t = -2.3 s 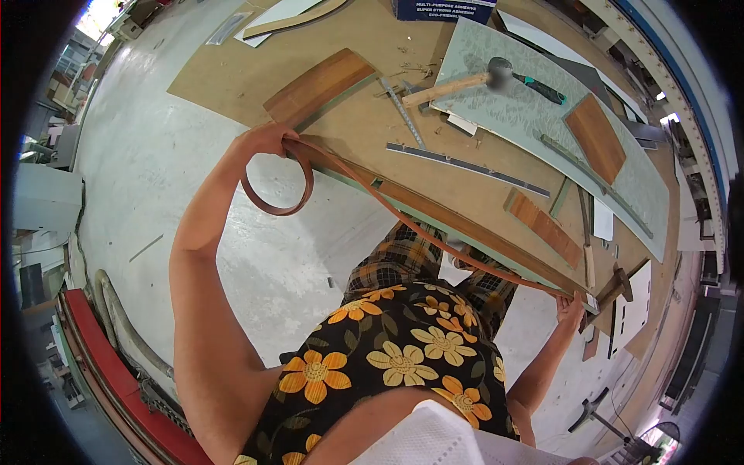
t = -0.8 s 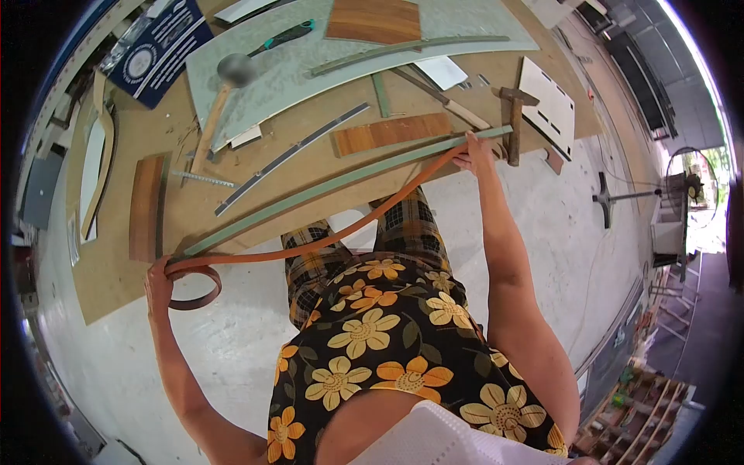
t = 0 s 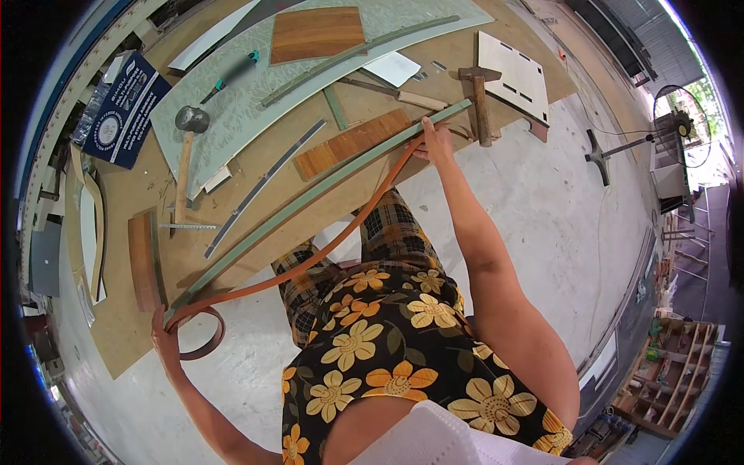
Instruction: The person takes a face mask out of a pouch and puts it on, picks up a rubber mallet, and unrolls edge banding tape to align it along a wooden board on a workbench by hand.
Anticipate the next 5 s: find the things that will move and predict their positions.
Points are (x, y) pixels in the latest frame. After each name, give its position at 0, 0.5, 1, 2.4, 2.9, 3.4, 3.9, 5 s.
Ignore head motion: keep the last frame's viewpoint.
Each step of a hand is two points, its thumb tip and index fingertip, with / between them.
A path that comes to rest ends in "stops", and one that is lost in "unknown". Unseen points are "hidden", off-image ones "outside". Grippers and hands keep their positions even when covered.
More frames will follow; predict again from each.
orange-brown edge banding tape: (316, 256) (318, 223) (320, 221) (316, 205) (309, 204) (277, 235) (244, 270) (238, 262)
left hand: (171, 324)/(162, 305) (168, 342)/(164, 331) (167, 349)/(166, 347) (162, 338)/(161, 338) (160, 340)/(159, 339) (162, 352)/(158, 341) (161, 356)/(157, 347) (134, 357)/(134, 354)
right hand: (425, 119)/(423, 128) (463, 118)/(453, 119) (470, 113)/(470, 111) (458, 108)/(459, 113) stops

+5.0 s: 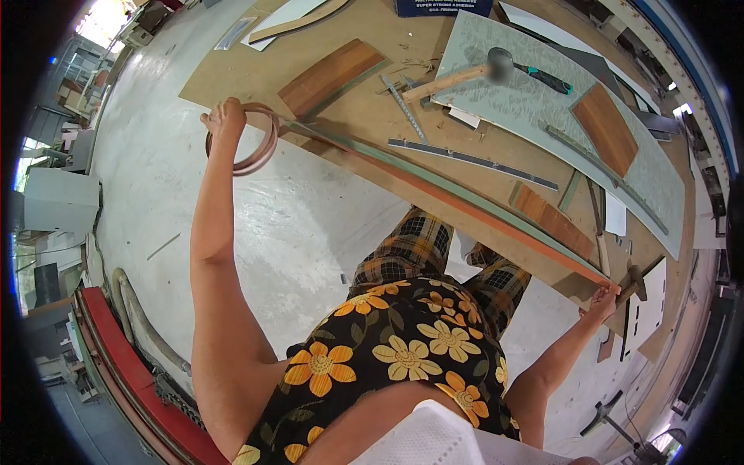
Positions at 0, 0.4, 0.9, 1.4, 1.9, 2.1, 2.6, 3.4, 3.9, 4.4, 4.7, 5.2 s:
orange-brown edge banding tape: (418, 184) (425, 149) (415, 176) (411, 168) (408, 170) (407, 164) (408, 168) (413, 173) (412, 173) (424, 176) (437, 183) (483, 203)
left hand: (234, 111)/(236, 110) (244, 90)/(240, 84) (246, 107)/(245, 101) (252, 110)/(252, 105) (252, 120)/(255, 108) (255, 115)/(257, 98) (258, 118)/(259, 109) (287, 129)/(294, 99) (320, 147)/(329, 119) (374, 163)/(385, 137) (403, 173)/(416, 150) (467, 204)/(481, 184)

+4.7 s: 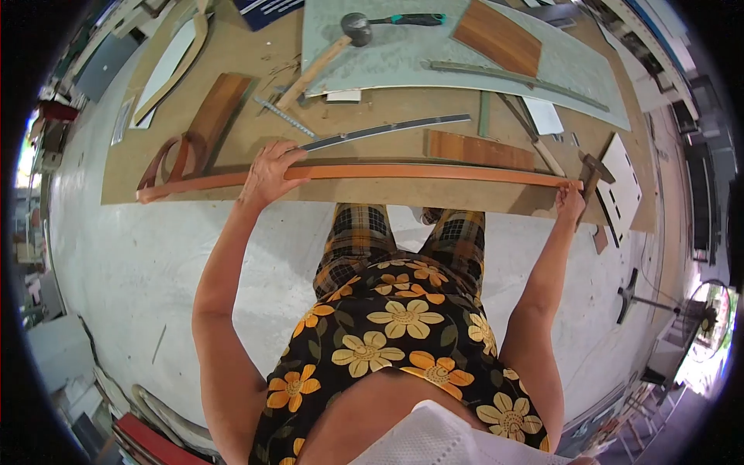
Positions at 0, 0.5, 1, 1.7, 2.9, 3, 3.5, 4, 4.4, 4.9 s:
orange-brown edge banding tape: (343, 171) (395, 168) (432, 169) (414, 171) (413, 169) (413, 169) (413, 169) (414, 170) (366, 180) (272, 263)
left hand: (303, 180)/(303, 153) (375, 178)/(380, 153) (436, 180)/(449, 158) (467, 180)/(486, 168) (469, 181)/(489, 172) (469, 182)/(489, 172) (470, 180)/(488, 170) (495, 182)/(516, 173) (527, 184)/(553, 181) (539, 183)/(564, 185)

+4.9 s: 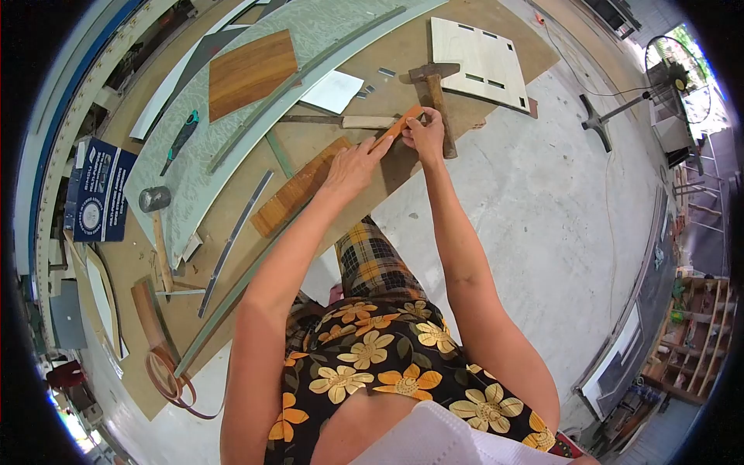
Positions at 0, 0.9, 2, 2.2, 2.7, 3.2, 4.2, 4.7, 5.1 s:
orange-brown edge banding tape: (221, 407) (231, 343) (231, 344) (233, 341) (235, 333) (239, 325) (263, 279) stops
left hand: (365, 162)/(389, 137) (370, 161)/(388, 137) (369, 158)/(388, 137) (370, 158)/(388, 138) (373, 163)/(382, 137) (365, 169)/(354, 148) (354, 182)/(340, 173) (348, 182)/(339, 169) (342, 191)/(329, 172)

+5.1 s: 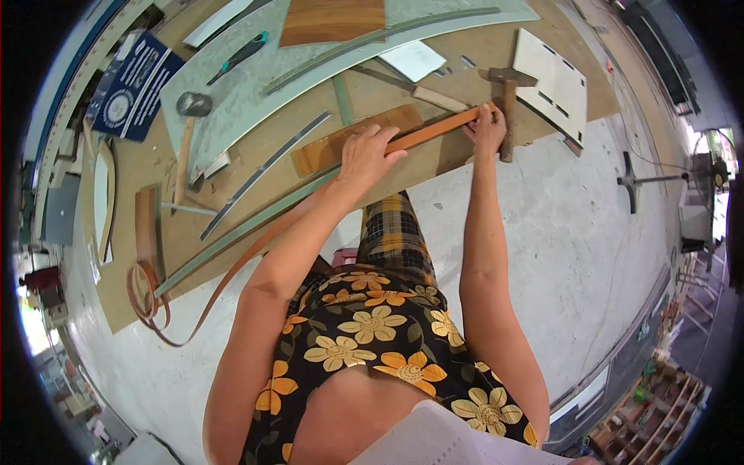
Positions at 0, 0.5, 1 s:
orange-brown edge banding tape: (282, 223) (255, 246) (246, 230)
left hand: (402, 154)/(394, 132) (339, 184)/(331, 167) (319, 184)/(324, 167)

